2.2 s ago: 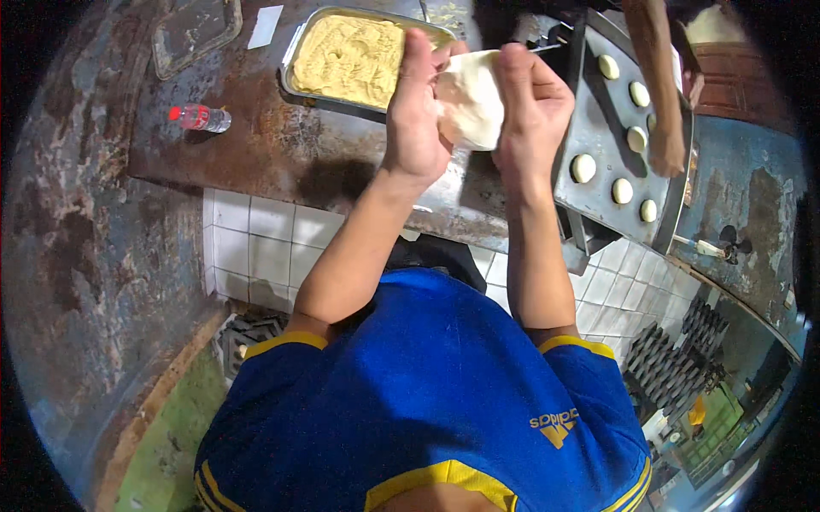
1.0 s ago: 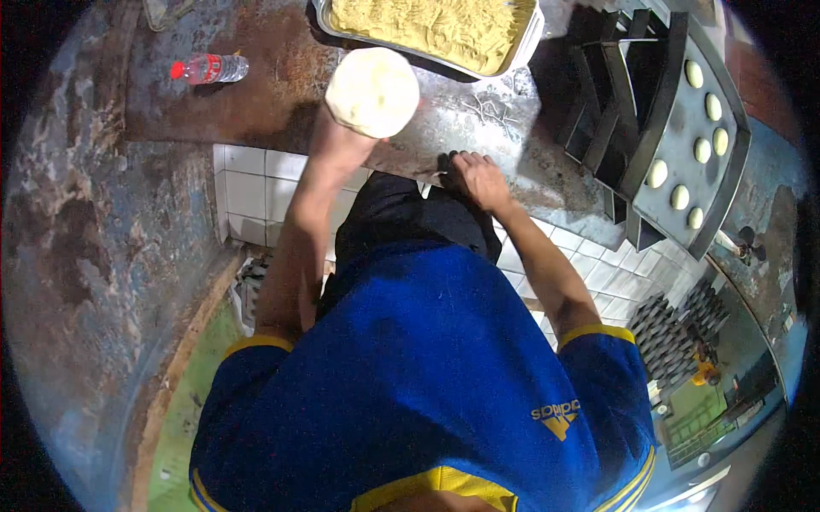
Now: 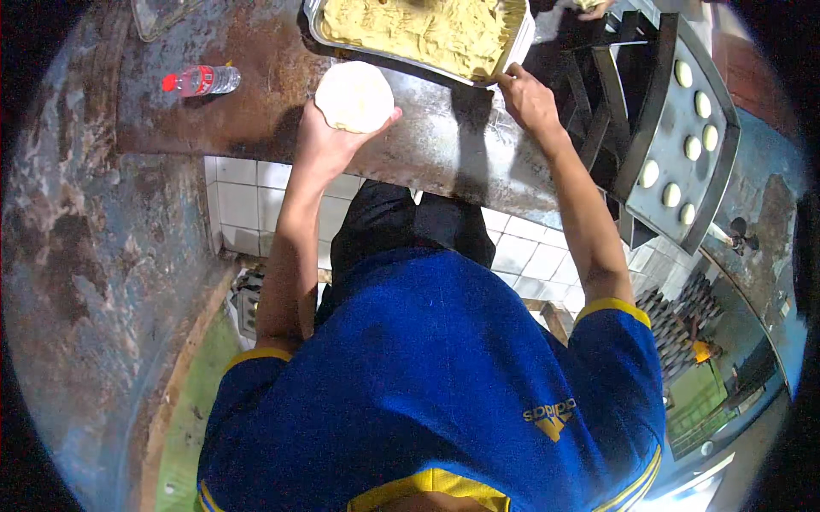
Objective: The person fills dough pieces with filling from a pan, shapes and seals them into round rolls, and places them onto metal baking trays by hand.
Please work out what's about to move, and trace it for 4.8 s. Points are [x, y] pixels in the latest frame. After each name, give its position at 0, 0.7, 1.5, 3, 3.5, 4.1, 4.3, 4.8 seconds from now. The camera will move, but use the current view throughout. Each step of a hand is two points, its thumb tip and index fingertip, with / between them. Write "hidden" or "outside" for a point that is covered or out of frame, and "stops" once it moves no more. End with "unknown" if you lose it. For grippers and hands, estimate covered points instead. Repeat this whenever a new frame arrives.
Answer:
metal spoon: [495, 81] [425, 74] [445, 166] stops
pale dough piece: [354, 97] [389, 75] [413, 95] [471, 98] [484, 95] [682, 197] [716, 229] [699, 184]
left hand: [398, 117]/[368, 90] [418, 99]/[396, 65] [438, 126]/[427, 95] [456, 101]/[482, 81] [486, 84]/[500, 90] [722, 272]/[748, 222] [736, 294]/[772, 248] [702, 199]/[720, 168]
right hand: [510, 87]/[498, 77] [468, 100]/[448, 77] [433, 150]/[455, 98] [487, 126]/[493, 87] [481, 143]/[495, 70] [696, 225]/[698, 162] [724, 269]/[732, 220] [709, 222]/[723, 193]

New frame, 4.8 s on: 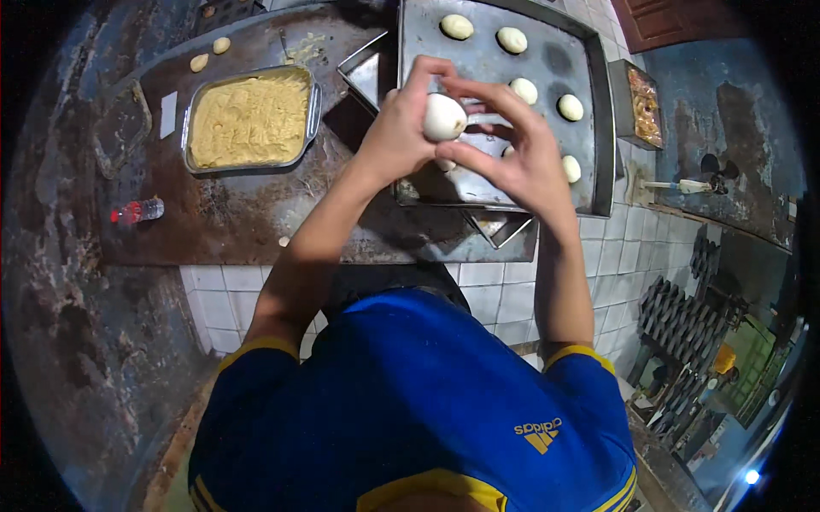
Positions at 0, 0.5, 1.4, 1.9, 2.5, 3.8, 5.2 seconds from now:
metal spoon: [297, 233] [297, 233] [297, 233] [297, 233] [297, 233] hidden [307, 174]
metal baking tray: [502, 105] [502, 105] [501, 103] [531, 112] [531, 93] [504, 91] [504, 91]
pale dough piece: [442, 118] [448, 76] [470, 83] [488, 66] [490, 58] [445, 72] [445, 72]
pale dough piece: hidden hidden hidden hidden hidden [213, 162] [192, 221]
left hand: [463, 130]/[446, 76] [413, 101]/[378, 39] [483, 219]/[479, 207] [520, 189]/[522, 178] [541, 163]/[540, 149] [164, 130]/[209, 142] [199, 223]/[193, 213]
right hand: [447, 146]/[455, 96] [444, 91]/[445, 65] [596, 98]/[541, 67] [504, 232]/[510, 222] [483, 126]/[481, 111] [220, 118]/[227, 123] [317, 178]/[312, 168]

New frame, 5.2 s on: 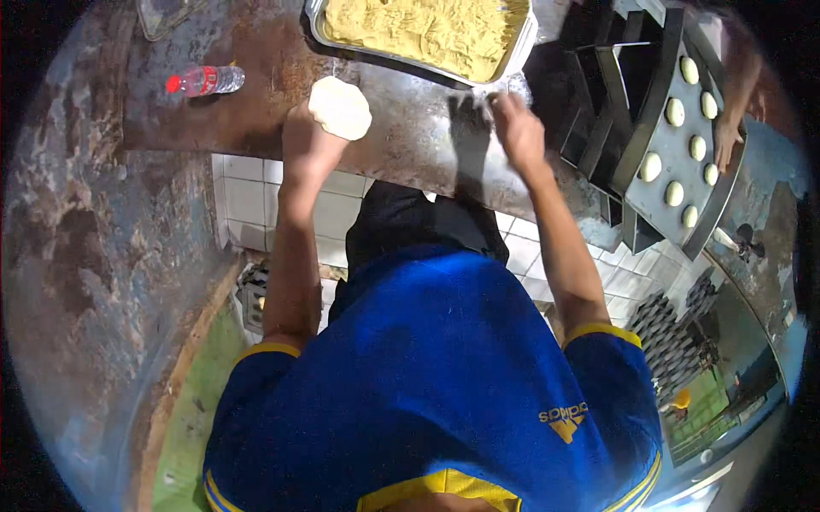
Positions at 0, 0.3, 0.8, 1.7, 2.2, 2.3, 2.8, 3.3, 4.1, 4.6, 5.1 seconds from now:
metal spoon: [491, 102] [507, 67] [475, 75] [453, 170] stops
pale dough piece: [340, 108] [344, 94] [357, 81] [405, 100] [418, 109] [425, 99] [433, 100] [469, 102] [654, 183] [722, 306] [684, 222]
left hand: [353, 113]/[344, 97] [361, 100]/[353, 86] [375, 91]/[364, 70] [425, 128]/[422, 95] [447, 147]/[452, 106] [444, 125]/[449, 91] [416, 80]/[447, 65] [480, 99]/[481, 66] [683, 192]/[677, 140] [740, 331]/[762, 279] [679, 225]/[691, 191]
right hand: [505, 114]/[497, 98] [511, 74]/[504, 66] [493, 80]/[490, 77] [429, 143]/[447, 85] [436, 116]/[433, 89] [444, 105]/[437, 73] [446, 114]/[449, 66] [506, 97]/[500, 58] [650, 204]/[648, 153] [706, 290]/[713, 250] [676, 242]/[693, 211]

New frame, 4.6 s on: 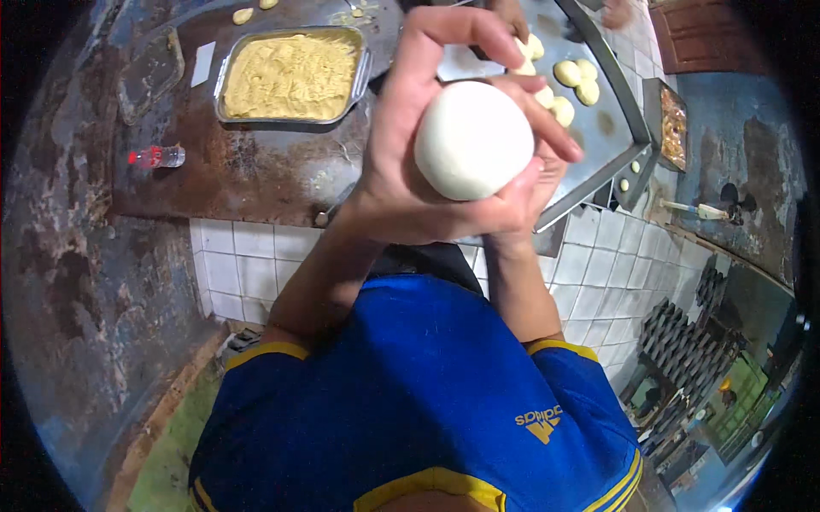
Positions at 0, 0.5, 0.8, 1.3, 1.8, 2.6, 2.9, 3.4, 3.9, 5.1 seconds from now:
metal spoon: [333, 207] [333, 207] [333, 207] [333, 207] [333, 207] [333, 207] [333, 207] [333, 207] [328, 197] [226, 127]
pale dough piece: [473, 140] [520, 140] [521, 107] [497, 109] stops
pale dough piece: [561, 111] [561, 111] [561, 111] [561, 111] [554, 113] [346, 69] [256, 92] [237, 149] [220, 163] [235, 138]
left hand: [549, 145]/[494, 36] [535, 154]/[523, 106] [508, 125]/[513, 74] [505, 108]/[496, 65] [548, 119]/[547, 94] [297, 32]/[352, 37] [224, 60]/[252, 66] [253, 166]/[239, 128] [231, 169]/[224, 158] [244, 145]/[238, 130]
right hand: [456, 148]/[446, 101] [509, 162]/[519, 118] [515, 117]/[519, 96] [494, 110]/[502, 80] [558, 126]/[557, 112] [363, 26]/[356, 37] [260, 43]/[267, 50] [232, 122]/[249, 119] [347, 194]/[339, 188] [261, 133]/[246, 123]

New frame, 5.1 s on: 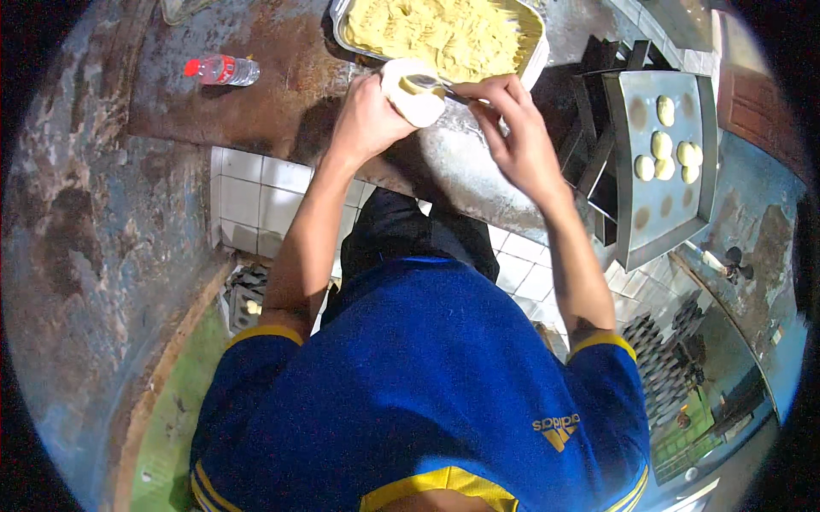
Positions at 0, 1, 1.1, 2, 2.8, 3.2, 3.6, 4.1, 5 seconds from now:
metal spoon: [439, 84] [461, 176] stops
pale dough piece: [413, 91] [467, 139] [466, 137] [477, 131] [563, 143] [669, 219] [716, 288] [680, 258] [645, 220]
left hand: [431, 108]/[418, 82] [457, 169]/[466, 135] [459, 174]/[471, 139] [466, 108]/[487, 104] [550, 122]/[550, 106] [693, 241]/[704, 197] [719, 326]/[751, 279] [674, 261]/[695, 238] [647, 199]/[666, 179]
right hand: [479, 114]/[463, 91] [450, 171]/[465, 106] [461, 158]/[473, 114] [458, 161]/[476, 94] [567, 144]/[564, 109] [641, 223]/[658, 176] [704, 298]/[711, 264] [679, 275]/[696, 252] [647, 213]/[663, 193]

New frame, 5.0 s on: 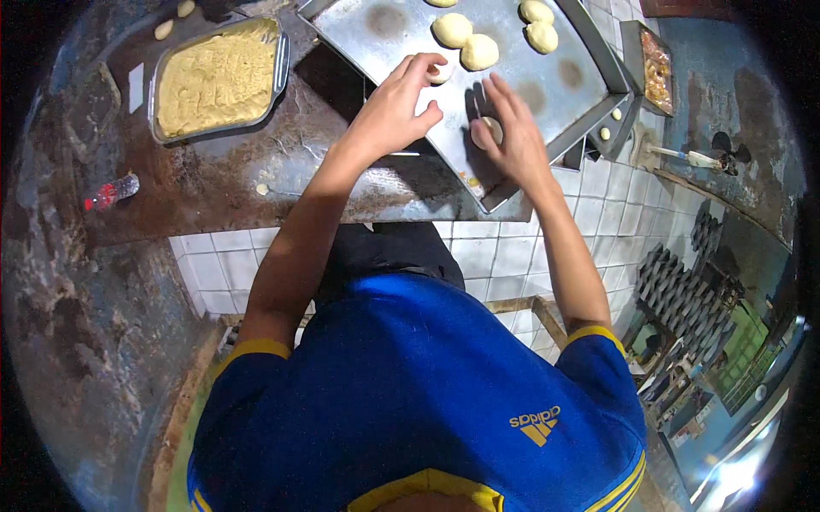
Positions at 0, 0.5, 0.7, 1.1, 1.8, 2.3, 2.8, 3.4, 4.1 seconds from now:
metal spoon: [281, 193] [281, 193] [281, 193] [281, 193] [281, 193] [285, 189] [259, 95] [267, 107] [263, 169]
pale dough piece: [479, 52] [477, 75] [459, 72] [254, 72] [126, 161] [163, 169] [156, 187] [156, 180] [164, 162]
left hand: [438, 102]/[446, 59] [456, 44]/[461, 21] [436, 30]/[456, 42] [203, 48]/[257, 53] [118, 145]/[124, 134] [169, 183]/[161, 161] [164, 194]/[161, 181] [168, 186]/[160, 170] [173, 173]/[170, 156]
right hand: [482, 119]/[490, 81] [482, 68]/[473, 61] [470, 79]/[462, 63] [232, 58]/[246, 56] [87, 133]/[118, 141] [290, 192]/[297, 177] [270, 97]/[264, 90] [272, 105]/[271, 102] [266, 178]/[266, 167]

